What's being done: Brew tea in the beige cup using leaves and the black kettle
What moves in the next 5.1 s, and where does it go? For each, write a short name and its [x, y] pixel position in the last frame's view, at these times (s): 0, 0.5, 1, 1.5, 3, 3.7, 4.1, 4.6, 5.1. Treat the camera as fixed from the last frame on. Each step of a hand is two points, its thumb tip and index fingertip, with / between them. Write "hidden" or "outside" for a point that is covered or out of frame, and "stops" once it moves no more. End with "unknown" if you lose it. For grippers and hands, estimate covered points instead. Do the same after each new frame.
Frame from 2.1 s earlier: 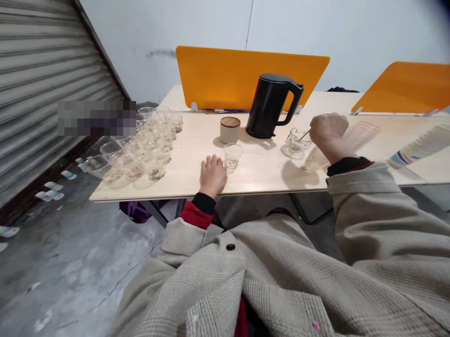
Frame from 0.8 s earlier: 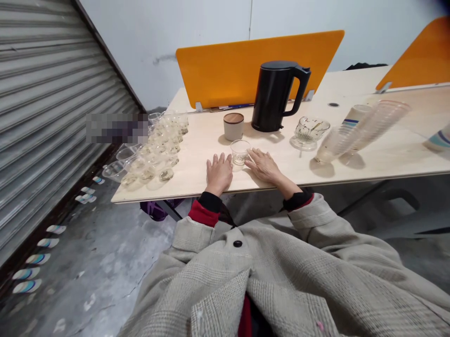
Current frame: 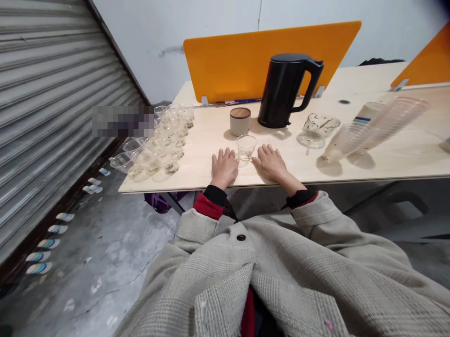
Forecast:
left hand: [237, 159]/[233, 151] [237, 160]/[234, 151] [237, 160]/[234, 152] [238, 160]/[234, 151] [237, 159]/[234, 151] [249, 163]/[233, 141] [238, 162]/[233, 151] stops

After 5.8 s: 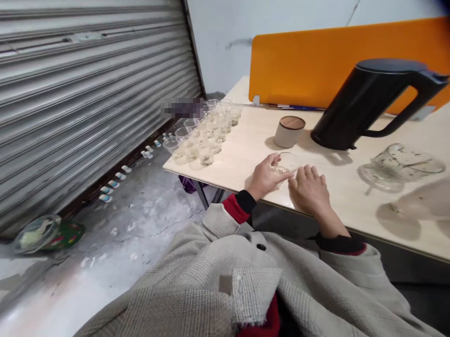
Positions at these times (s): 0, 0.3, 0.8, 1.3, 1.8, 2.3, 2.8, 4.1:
clear plastic cup: [283, 168] [217, 163] [176, 161] [175, 162] [178, 157] stops
clear plastic cup: hidden hidden hidden hidden hidden outside outside [285, 155]
left hand: [299, 171]/[287, 152] [230, 168]/[214, 152] [185, 161]/[170, 157] [187, 162]/[163, 154] [233, 182]/[230, 166] [270, 176]/[271, 164] [268, 175]/[269, 164] [265, 174]/[267, 165]
right hand: [293, 177]/[300, 169] [293, 177]/[298, 172] [293, 178]/[299, 176] [293, 177]/[298, 175] [386, 187]/[390, 170] outside outside [319, 145]/[321, 134]

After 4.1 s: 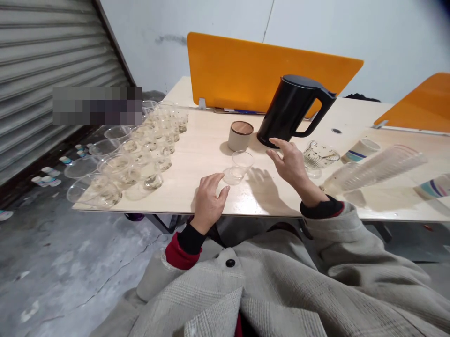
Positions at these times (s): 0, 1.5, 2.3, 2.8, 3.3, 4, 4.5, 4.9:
beige ceramic tea canister: [240, 138] [253, 191] [243, 189] [245, 188] [245, 188] [247, 189] [250, 193] [251, 194]
round wooden lid: [242, 127] [258, 183] [256, 178] [282, 179] stops
long gold spoon: [324, 156] [324, 156] [324, 156] [324, 156] [325, 156] [303, 172] [276, 192] [273, 199]
left hand: [227, 186]/[227, 176] [248, 207]/[237, 172] [254, 205]/[238, 170] [253, 205]/[240, 171] [251, 205]/[238, 170] [254, 209]/[239, 171] [256, 214]/[240, 173] [257, 216]/[241, 175]
right hand: [267, 149]/[267, 139] [247, 196]/[253, 164] [247, 188]/[250, 163] [269, 183]/[279, 170] [320, 154]/[331, 149] unknown

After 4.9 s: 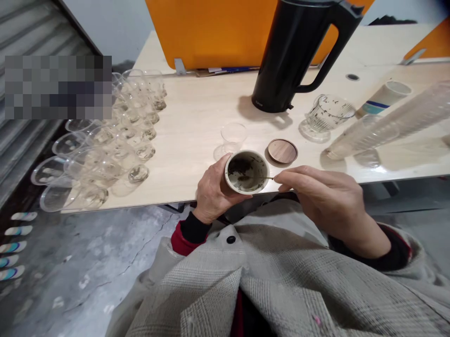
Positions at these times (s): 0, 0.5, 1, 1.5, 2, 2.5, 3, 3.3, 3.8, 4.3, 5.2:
beige ceramic tea canister: [246, 174] [245, 173] [246, 173] [249, 180] [246, 177] [238, 169] stops
long gold spoon: [269, 179] [271, 173] [267, 183] [272, 178] [265, 178] [262, 161] [264, 157] [263, 158] [286, 120] [266, 126] [319, 114]
left hand: [254, 197]/[231, 154] [255, 197]/[230, 154] [254, 195]/[230, 154] [251, 200]/[234, 160] [253, 198]/[230, 157] [251, 190]/[224, 151] [251, 188]/[224, 151] [251, 188]/[226, 151] [249, 187]/[224, 151] [249, 187]/[224, 151] [246, 184]/[224, 151]
right hand: [294, 180]/[272, 184] [297, 177]/[274, 180] [292, 182]/[270, 187] [300, 181]/[278, 181] [290, 174]/[281, 177] [287, 155]/[286, 157] [293, 152]/[288, 155] [287, 152]/[285, 155] [320, 127]/[314, 125] [295, 127]/[288, 127] unknown

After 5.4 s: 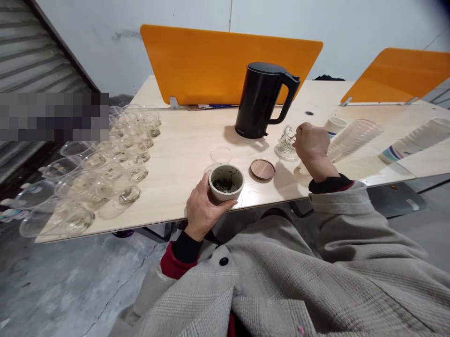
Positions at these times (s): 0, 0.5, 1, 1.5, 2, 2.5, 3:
beige ceramic tea canister: [225, 184] [226, 184] [228, 186] [223, 190] [221, 192] [196, 172] [202, 136]
round wooden lid: [262, 169] [262, 170] [261, 170] [225, 187] [224, 185] [190, 161] [203, 122]
left hand: [235, 200]/[213, 170] [235, 199]/[214, 170] [238, 203]/[215, 171] [239, 204]/[216, 170] [238, 205]/[216, 171] [205, 183]/[178, 161] [210, 139]/[196, 126]
right hand: [291, 124]/[301, 135] [260, 167]/[265, 153] [249, 177]/[249, 154] [217, 198]/[213, 169] [215, 212]/[215, 172] [259, 176]/[252, 160] [249, 184]/[244, 174]

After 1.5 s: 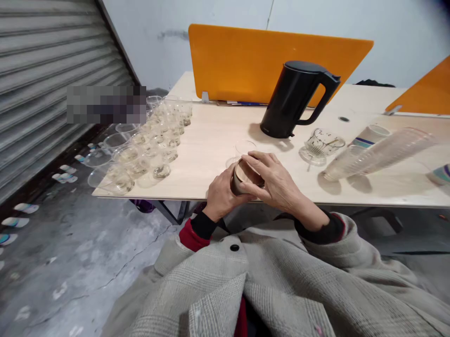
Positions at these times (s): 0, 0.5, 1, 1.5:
beige ceramic tea canister: [243, 180] [242, 181] [221, 159] [229, 129]
round wooden lid: [250, 172] [248, 172] [219, 147] [232, 115]
left hand: [257, 195]/[239, 160] [256, 196]/[239, 161] [228, 170]/[207, 147] [236, 133]/[224, 119]
right hand: [239, 184]/[238, 158] [234, 197]/[238, 161] [281, 172]/[275, 157] [268, 180]/[264, 170]

